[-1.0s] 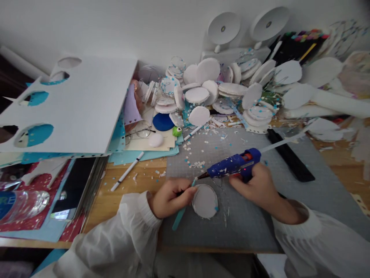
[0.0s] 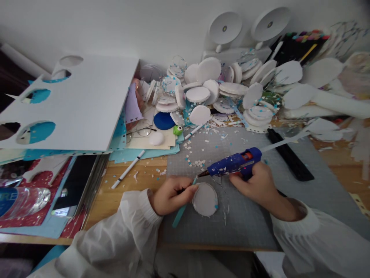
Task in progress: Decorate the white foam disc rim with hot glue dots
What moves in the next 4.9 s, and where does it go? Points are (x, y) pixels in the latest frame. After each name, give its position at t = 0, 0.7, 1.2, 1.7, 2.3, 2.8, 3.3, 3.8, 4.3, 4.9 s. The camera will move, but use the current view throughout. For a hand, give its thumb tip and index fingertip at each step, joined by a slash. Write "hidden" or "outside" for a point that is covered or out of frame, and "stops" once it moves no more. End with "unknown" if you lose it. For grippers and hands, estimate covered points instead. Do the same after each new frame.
blue hot glue gun: (237, 164) (287, 152) (361, 178) (350, 172) stops
teal tweezers: (184, 205) (186, 204) (185, 206) (183, 207) (180, 205) (274, 158) (279, 153) (258, 166) (244, 175) (236, 176)
white foam disc with wire rim: (205, 199) (205, 199) (205, 199) (205, 199) (205, 199) (205, 199) (198, 193) (190, 182) (191, 185) (191, 186)
left hand: (201, 187)/(186, 201) (199, 186)/(185, 203) (195, 180)/(190, 201) (192, 177)/(190, 200) (182, 168)/(176, 190) (196, 182)/(199, 181) (196, 179)/(198, 180) (183, 168)/(186, 167) (194, 176)/(192, 168) (194, 175)/(196, 170)
right hand: (234, 171)/(244, 177) (260, 157)/(276, 169) (324, 177)/(358, 194) (319, 221)/(305, 200) (181, 192)/(180, 191) (241, 153)/(241, 150) (252, 152)/(258, 155) (236, 169)/(244, 171) (225, 177)/(230, 182) (219, 177)/(221, 183)

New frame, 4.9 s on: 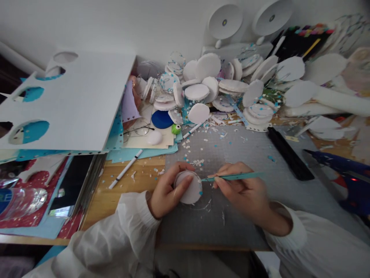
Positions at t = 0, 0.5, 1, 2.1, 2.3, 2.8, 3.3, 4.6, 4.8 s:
teal tweezers: (235, 177) (234, 179) (238, 188) (236, 172) (234, 170) (231, 177) (224, 175) (218, 174) (218, 175)
left hand: (192, 176)/(194, 170) (192, 176)/(193, 170) (191, 178)/(192, 171) (188, 182)/(191, 176) (188, 182)/(190, 175) (188, 182)/(191, 175) (189, 183)/(193, 177) (190, 180)/(192, 175) (189, 180)/(191, 174)
right hand: (217, 178)/(219, 184) (216, 181)/(215, 183) (217, 188)/(216, 184) (222, 173)/(224, 168) (222, 171)/(224, 171) (217, 179)/(219, 179) (213, 178)/(213, 180) (210, 176)/(210, 178) (210, 176)/(210, 178)

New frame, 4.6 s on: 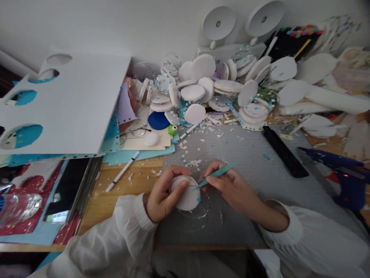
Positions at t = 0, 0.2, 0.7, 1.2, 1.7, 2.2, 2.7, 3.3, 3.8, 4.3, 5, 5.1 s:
teal tweezers: (214, 175) (214, 175) (217, 175) (217, 175) (224, 166) (243, 153) (243, 154) (238, 155) (228, 167) (223, 169) (229, 168) (230, 167)
white foam disc with wire rim: (186, 193) (185, 192) (186, 194) (187, 195) (185, 193) (178, 190) (182, 187) (181, 188) (182, 184) (183, 184) (189, 198) (189, 198)
left hand: (187, 181)/(189, 176) (186, 181)/(188, 174) (187, 181)/(189, 176) (189, 183)/(190, 178) (188, 181)/(189, 176) (193, 185)/(183, 176) (184, 173)/(184, 169) (190, 181)/(184, 171) (182, 174)/(184, 166) (183, 177)/(192, 166) (181, 172)/(189, 173) (182, 174)/(190, 172)
right hand: (206, 177)/(207, 178) (206, 177)/(207, 178) (207, 177)/(209, 179) (207, 175)/(209, 178) (219, 164)/(220, 168) (235, 151)/(237, 155) (231, 152)/(233, 156) (226, 154)/(227, 156) (213, 167)/(213, 168) (211, 169)/(208, 169) (214, 167)/(214, 168) (214, 167)/(214, 168)

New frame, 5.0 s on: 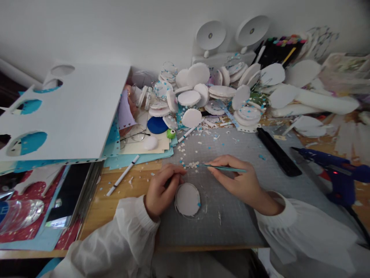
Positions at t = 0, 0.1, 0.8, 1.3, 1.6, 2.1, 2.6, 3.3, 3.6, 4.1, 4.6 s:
teal tweezers: (225, 168) (226, 168) (223, 169) (216, 173) (216, 173) (220, 172) (221, 175) (217, 174) (220, 170) (248, 150) (214, 203)
left hand: (180, 174)/(187, 174) (181, 176)/(188, 174) (182, 179)/(190, 176) (191, 186)/(193, 180) (190, 183)/(191, 185) (189, 181)/(191, 182) (188, 181)/(190, 186) (190, 184)/(192, 188) (188, 184)/(189, 184) (190, 186)/(188, 184) (182, 182)/(190, 188)
right hand: (211, 168)/(211, 169) (211, 168)/(211, 169) (211, 169)/(211, 169) (207, 176)/(210, 177) (206, 176)/(210, 177) (210, 175)/(214, 175) (209, 179)/(213, 177) (209, 177)/(211, 178) (212, 171)/(216, 171) (237, 150)/(242, 152) (202, 194)/(196, 193)

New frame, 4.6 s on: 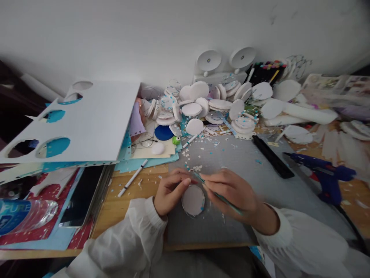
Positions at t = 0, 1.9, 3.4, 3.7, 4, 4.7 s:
blue hot glue gun: (323, 170) (332, 145) (230, 165) stops
teal tweezers: (219, 196) (178, 197) (182, 203) stops
left hand: (191, 180)/(197, 185) (187, 176)/(185, 191) (195, 185)/(191, 200) stops
right hand: (208, 189)/(203, 188) (292, 155)/(318, 150) (227, 172)/(231, 170) stops

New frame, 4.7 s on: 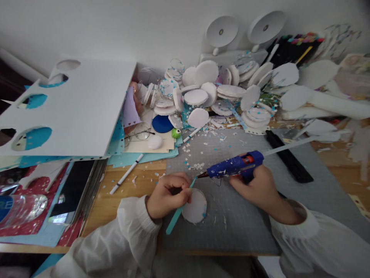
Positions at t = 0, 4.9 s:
blue hot glue gun: (238, 165) (347, 180)

